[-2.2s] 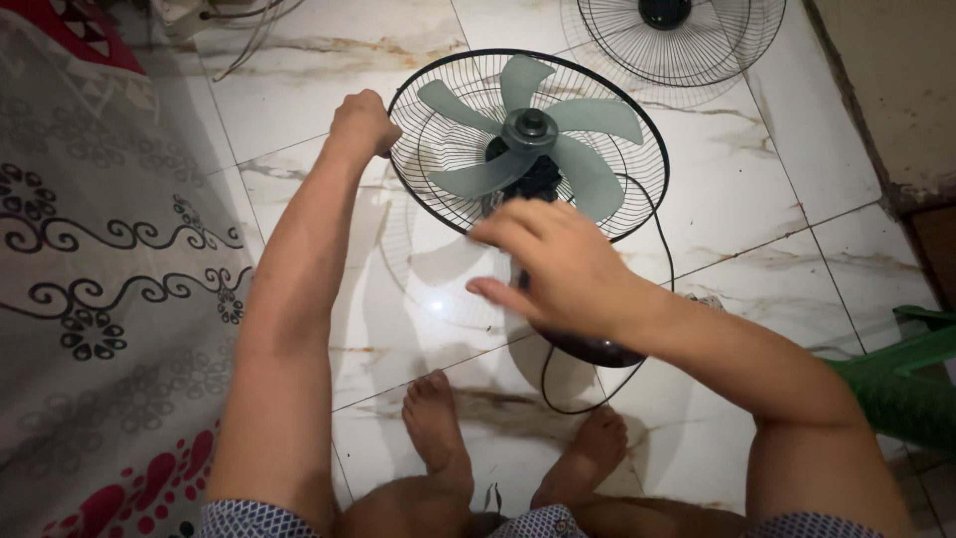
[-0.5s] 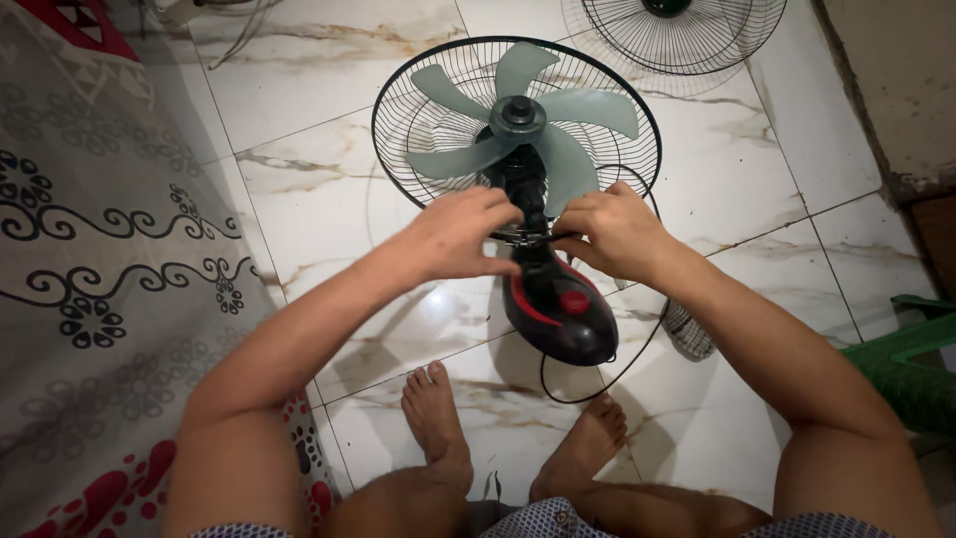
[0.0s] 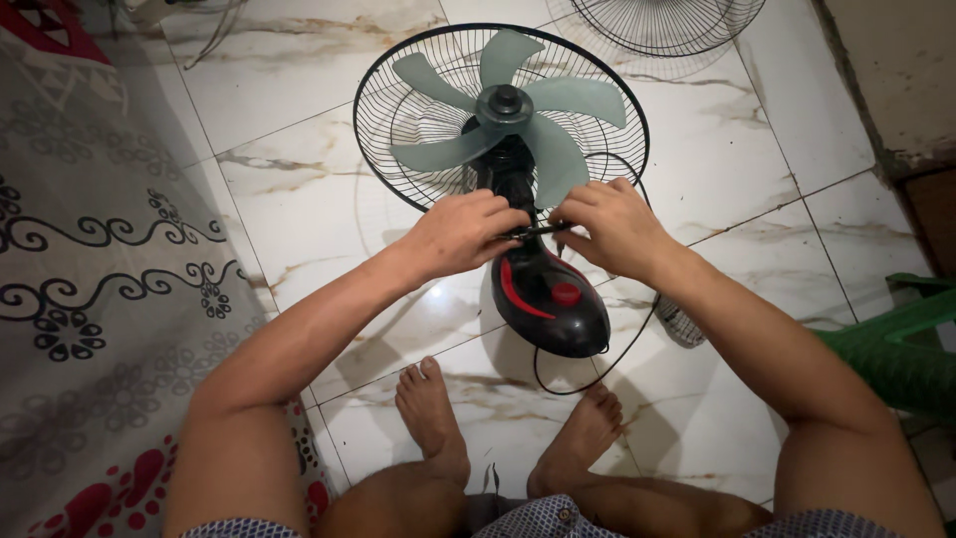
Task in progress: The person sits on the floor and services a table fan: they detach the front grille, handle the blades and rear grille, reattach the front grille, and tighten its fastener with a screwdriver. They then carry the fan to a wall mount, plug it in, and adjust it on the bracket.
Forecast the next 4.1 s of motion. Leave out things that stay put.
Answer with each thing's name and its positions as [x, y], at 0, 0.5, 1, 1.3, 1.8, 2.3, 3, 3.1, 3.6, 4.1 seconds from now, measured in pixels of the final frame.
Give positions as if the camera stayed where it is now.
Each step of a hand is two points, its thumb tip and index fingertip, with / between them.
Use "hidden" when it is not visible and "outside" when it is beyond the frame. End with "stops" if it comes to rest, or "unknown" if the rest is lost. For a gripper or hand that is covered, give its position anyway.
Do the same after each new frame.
black and red table fan: [508, 154] [513, 153] [507, 144] [501, 120] stops
green-handled screwdriver: hidden hidden [596, 235] [595, 236] [594, 237] [595, 238] [576, 198] [572, 200] stops
left hand: [513, 247]/[520, 224] [517, 244]/[525, 222] [504, 237]/[511, 213] [503, 206]/[506, 184] stops
right hand: [557, 243]/[559, 224] [551, 264]/[563, 248] [501, 241]/[506, 218] [500, 220]/[509, 187] [584, 241]/[596, 233] [600, 249]/[599, 234] [582, 213]/[581, 193] stops

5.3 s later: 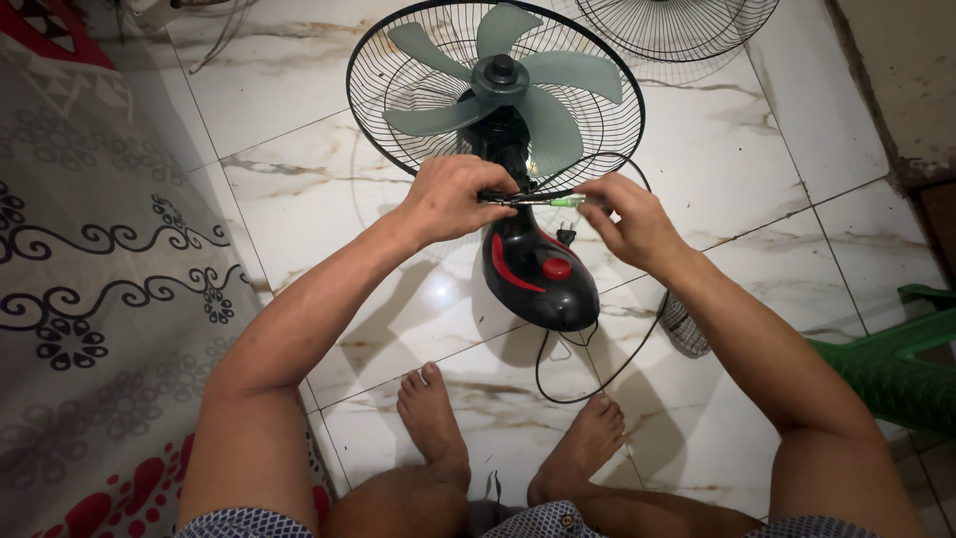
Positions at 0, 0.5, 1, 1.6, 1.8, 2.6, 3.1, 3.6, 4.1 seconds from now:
green-handled screwdriver: [566, 200] [566, 201] [567, 202] [597, 227] [606, 237] [602, 257] stops
left hand: [510, 213]/[509, 191] [508, 213]/[508, 191] [506, 213]/[506, 191] [503, 211]/[505, 189] [504, 209]/[504, 189] [504, 209]/[504, 190] [499, 213]/[502, 190] [428, 172]/[428, 169] [431, 189]/[434, 180]
right hand: [582, 211]/[584, 191] [580, 209]/[581, 192] [574, 215]/[581, 197] [603, 237]/[603, 222] [605, 241]/[607, 229] [614, 193]/[624, 176] [573, 201]/[575, 187] stops

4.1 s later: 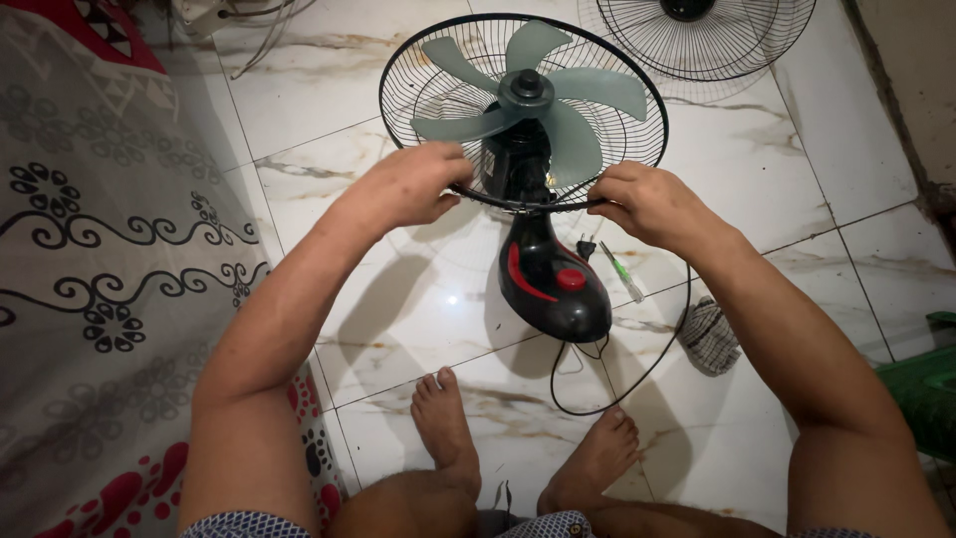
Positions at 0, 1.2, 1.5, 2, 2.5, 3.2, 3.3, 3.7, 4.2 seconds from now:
left hand: [453, 196]/[457, 188] [496, 223]/[502, 207] [471, 146]/[467, 140] [372, 105]/[369, 101] [382, 129]/[370, 130] [401, 118]/[371, 102] [438, 122]/[408, 100] [532, 217]/[529, 203] [510, 207]/[518, 195]
right hand: [592, 215]/[594, 199] [654, 141]/[659, 141] [656, 151]/[669, 130] [659, 132]/[662, 137] [649, 157]/[652, 152] [639, 161]/[640, 149] [635, 161]/[636, 148] [640, 146]/[652, 127] [630, 183]/[630, 169]

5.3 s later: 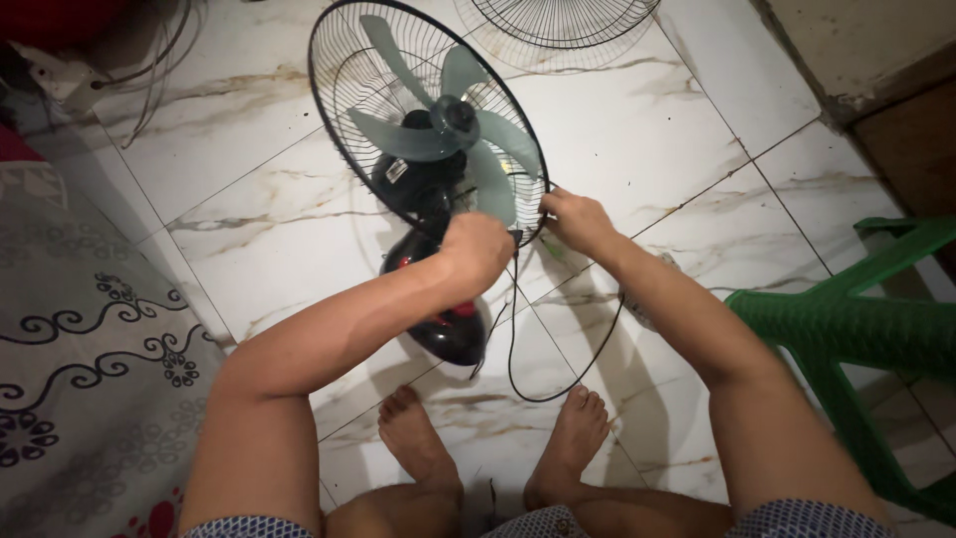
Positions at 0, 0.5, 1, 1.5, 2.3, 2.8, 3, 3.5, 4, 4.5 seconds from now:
round wire front grille: [565, 10] [565, 10] [565, 10] outside outside outside outside [613, 74] [542, 82] [504, 98]
left hand: [489, 254]/[489, 257] [507, 229]/[498, 226] [544, 65]/[515, 44] [543, 64]/[526, 70] [534, 32]/[546, 42] [514, 70]/[541, 85] [477, 65]/[495, 78] [430, 251]/[426, 225] [426, 239]/[421, 220] [396, 252]/[391, 235]
right hand: [544, 222]/[540, 211] [556, 190]/[554, 163] [559, 111]/[585, 55] [572, 53]/[623, 68] [666, 43]/[605, 52] [720, 6]/[648, 39] [717, 20]/[651, 66] [674, 99]/[619, 119] [639, 112]/[592, 136] [604, 125]/[560, 157]

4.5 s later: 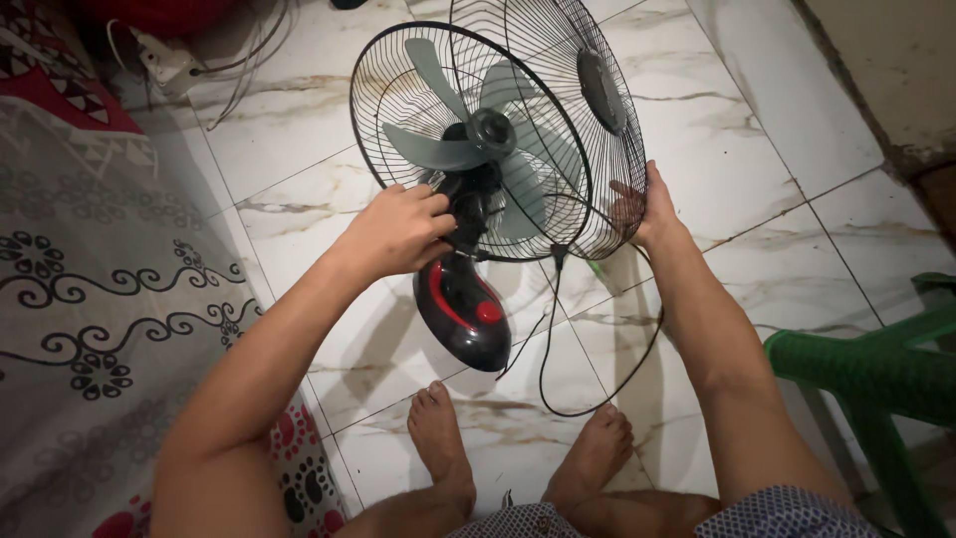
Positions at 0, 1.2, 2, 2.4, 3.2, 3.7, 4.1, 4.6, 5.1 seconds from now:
black and red table fan: [475, 176] [450, 167] [474, 179] [484, 181] stops
round wire front grille: [560, 117] [714, 86] [648, 107] [612, 117] [542, 71] [489, 99] [485, 108] [483, 114] [484, 119]
left hand: [441, 251]/[439, 235] [391, 236]/[381, 223] [353, 187]/[348, 179] [353, 177]/[350, 170] [355, 174]/[341, 130] [354, 175]/[329, 122] [353, 178]/[342, 129] [354, 177]/[347, 133] [353, 179]/[349, 138]
right hand: [654, 153]/[605, 179] [646, 110]/[584, 127] [665, 91]/[602, 123] [676, 93]/[612, 129] [698, 22]/[674, 34] [637, 25]/[629, 49] [632, 41]/[623, 61] [616, 61]/[618, 67] [619, 84]/[610, 89]

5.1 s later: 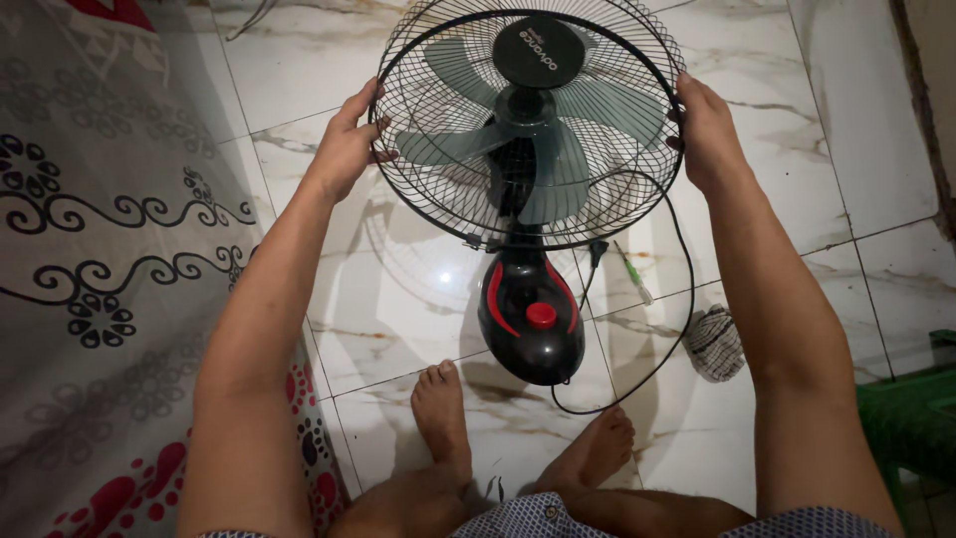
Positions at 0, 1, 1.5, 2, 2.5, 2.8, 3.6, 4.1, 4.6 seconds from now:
round wire front grille: [533, 87] [531, 87] [534, 91] [534, 94] [531, 93] [532, 96] [526, 100] [522, 103] [532, 108]
left hand: [379, 127]/[380, 78] [379, 97]/[381, 81] [383, 96]/[383, 83] [387, 98]/[387, 84] [400, 108]/[379, 77] [404, 110]/[386, 78] [366, 94]/[381, 85] [368, 106]/[375, 89] [375, 117]/[382, 88]
right hand: [685, 76]/[670, 79] [682, 81]/[662, 85] [682, 84]/[664, 94] [683, 92]/[667, 93] [679, 86]/[666, 93] [681, 90]/[668, 95] [687, 100]/[661, 101] [679, 114]/[663, 97] [685, 126]/[670, 98]

